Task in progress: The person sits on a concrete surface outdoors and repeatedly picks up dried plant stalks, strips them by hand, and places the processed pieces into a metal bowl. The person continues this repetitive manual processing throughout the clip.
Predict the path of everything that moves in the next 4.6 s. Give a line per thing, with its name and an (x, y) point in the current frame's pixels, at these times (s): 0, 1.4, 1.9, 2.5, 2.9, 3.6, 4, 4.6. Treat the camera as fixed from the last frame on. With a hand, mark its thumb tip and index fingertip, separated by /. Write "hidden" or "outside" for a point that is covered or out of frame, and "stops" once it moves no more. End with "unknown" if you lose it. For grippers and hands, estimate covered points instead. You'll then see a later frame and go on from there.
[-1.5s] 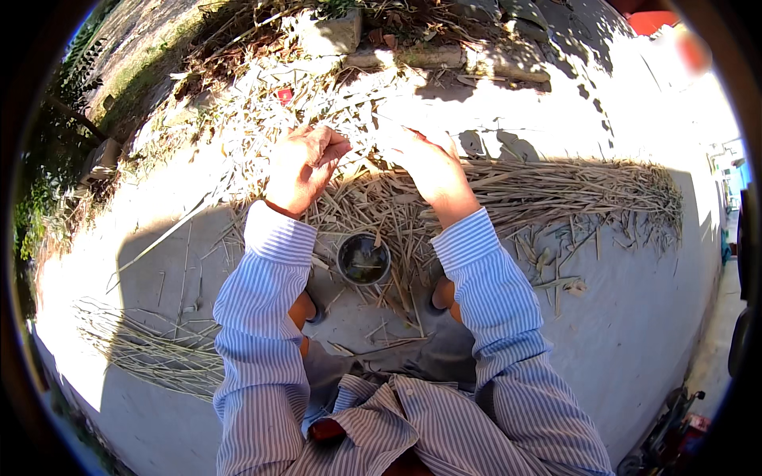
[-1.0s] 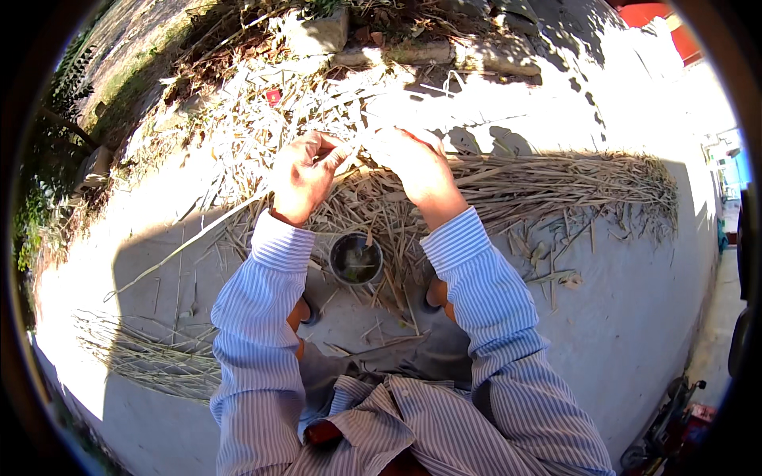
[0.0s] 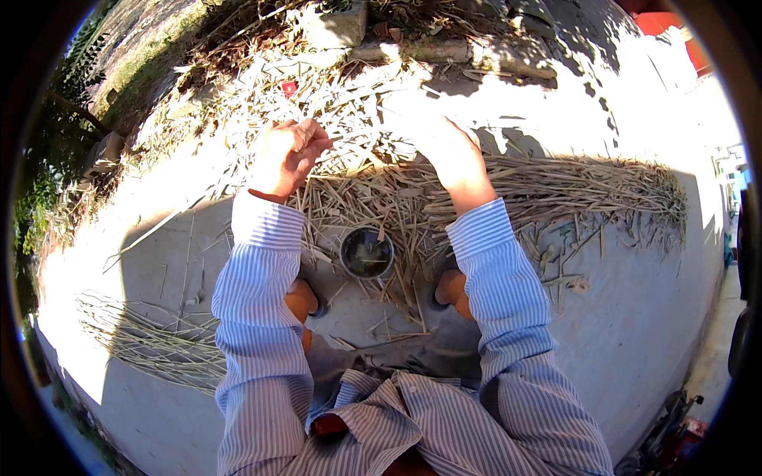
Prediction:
thin dried plant stalk: (280, 155) (299, 172) (299, 190) (252, 166) (281, 182) (286, 196) (267, 200) (292, 196)
left hand: (326, 143)/(320, 147) (279, 103)/(284, 106) (373, 151)/(363, 148) (290, 158)/(281, 162) (360, 148)/(354, 142) (285, 125)/(268, 111) (323, 172)/(321, 171) (374, 151)/(373, 148)
right hand: (444, 115)/(425, 110) (419, 127)/(417, 127) (402, 125)/(394, 124) (418, 115)/(405, 107) (398, 125)/(390, 120) (405, 126)/(401, 123) (442, 109)/(435, 103) (400, 128)/(401, 139)

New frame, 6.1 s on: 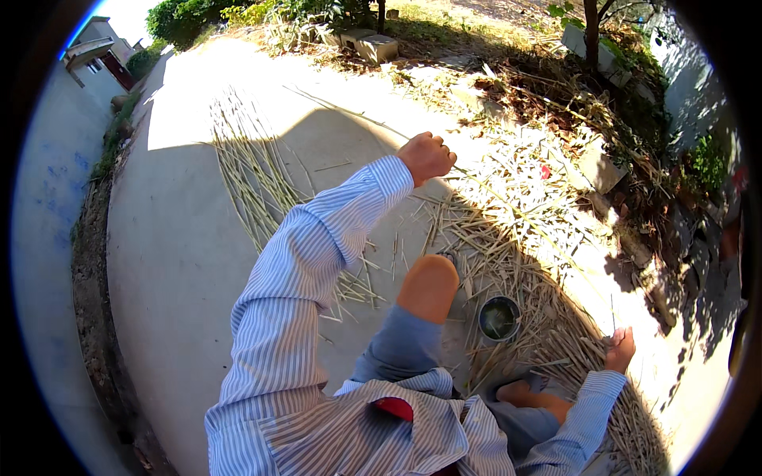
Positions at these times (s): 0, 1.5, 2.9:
left hand: (424, 169)/(439, 158) (317, 274)/(322, 264) (472, 324)/(475, 324)
right hand: (633, 325)/(627, 328) (591, 385)/(585, 399) (472, 438)/(466, 444)

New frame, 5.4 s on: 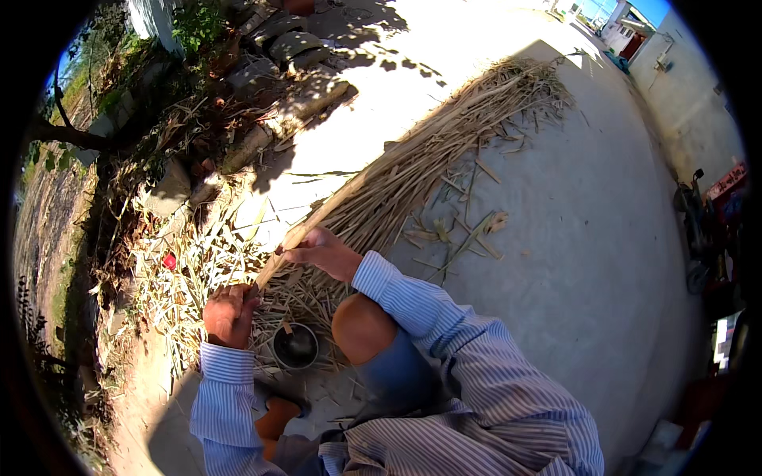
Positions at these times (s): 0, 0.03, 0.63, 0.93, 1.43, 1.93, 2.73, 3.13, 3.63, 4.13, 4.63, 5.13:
long dried stalk with leaf sheath: (363, 178) (360, 178) (264, 193) (258, 211) (256, 208) (255, 207) (235, 238) (231, 242) (231, 251) (248, 236) stops
left hand: (252, 302)/(243, 290) (248, 303)/(239, 291) (176, 321)/(156, 307) (185, 320)/(174, 317) (174, 334)/(164, 330) (116, 329)/(101, 332) (190, 299)/(178, 299) (185, 303)/(173, 300) (190, 303)/(176, 302) (192, 316)/(179, 310) (181, 302)/(179, 304) (175, 307)/(174, 307)
right hand: (289, 252)/(285, 246) (288, 250)/(284, 246) (279, 178)/(275, 178) (267, 180)/(269, 184) (264, 176)/(272, 181) (245, 196)/(248, 198) (229, 227)/(229, 229) (221, 228)/(224, 233) (214, 241)/(218, 245) (251, 210)/(246, 214) (251, 217)/(241, 216) (239, 221)/(229, 214)

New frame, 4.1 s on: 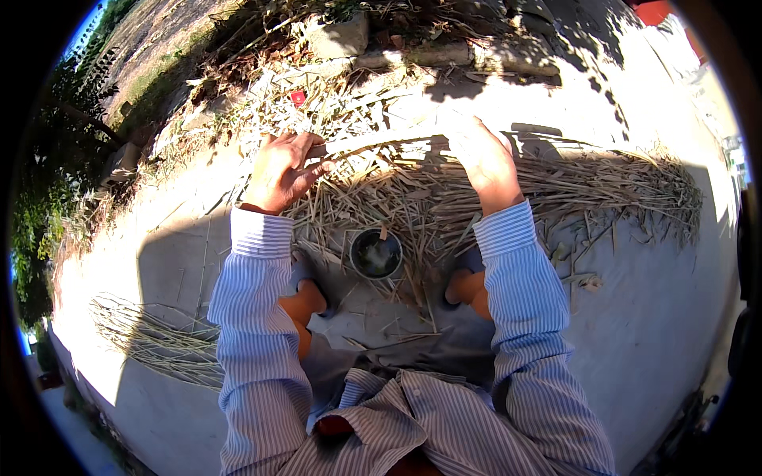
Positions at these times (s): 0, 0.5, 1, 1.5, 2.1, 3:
long dried stalk with leaf sheath: (423, 131) (429, 131) (420, 130) (423, 143) (452, 126) (430, 128)
left hand: (330, 165)/(319, 149) (337, 143)/(329, 144) (323, 143)/(315, 143) (280, 118)/(273, 121) (289, 158)/(287, 151) (267, 112)/(247, 104)
right hand: (474, 117)/(461, 115) (472, 123)/(456, 113) (475, 120)/(464, 104) (476, 138)/(475, 127) (521, 116)/(521, 126) (474, 117)/(468, 117)

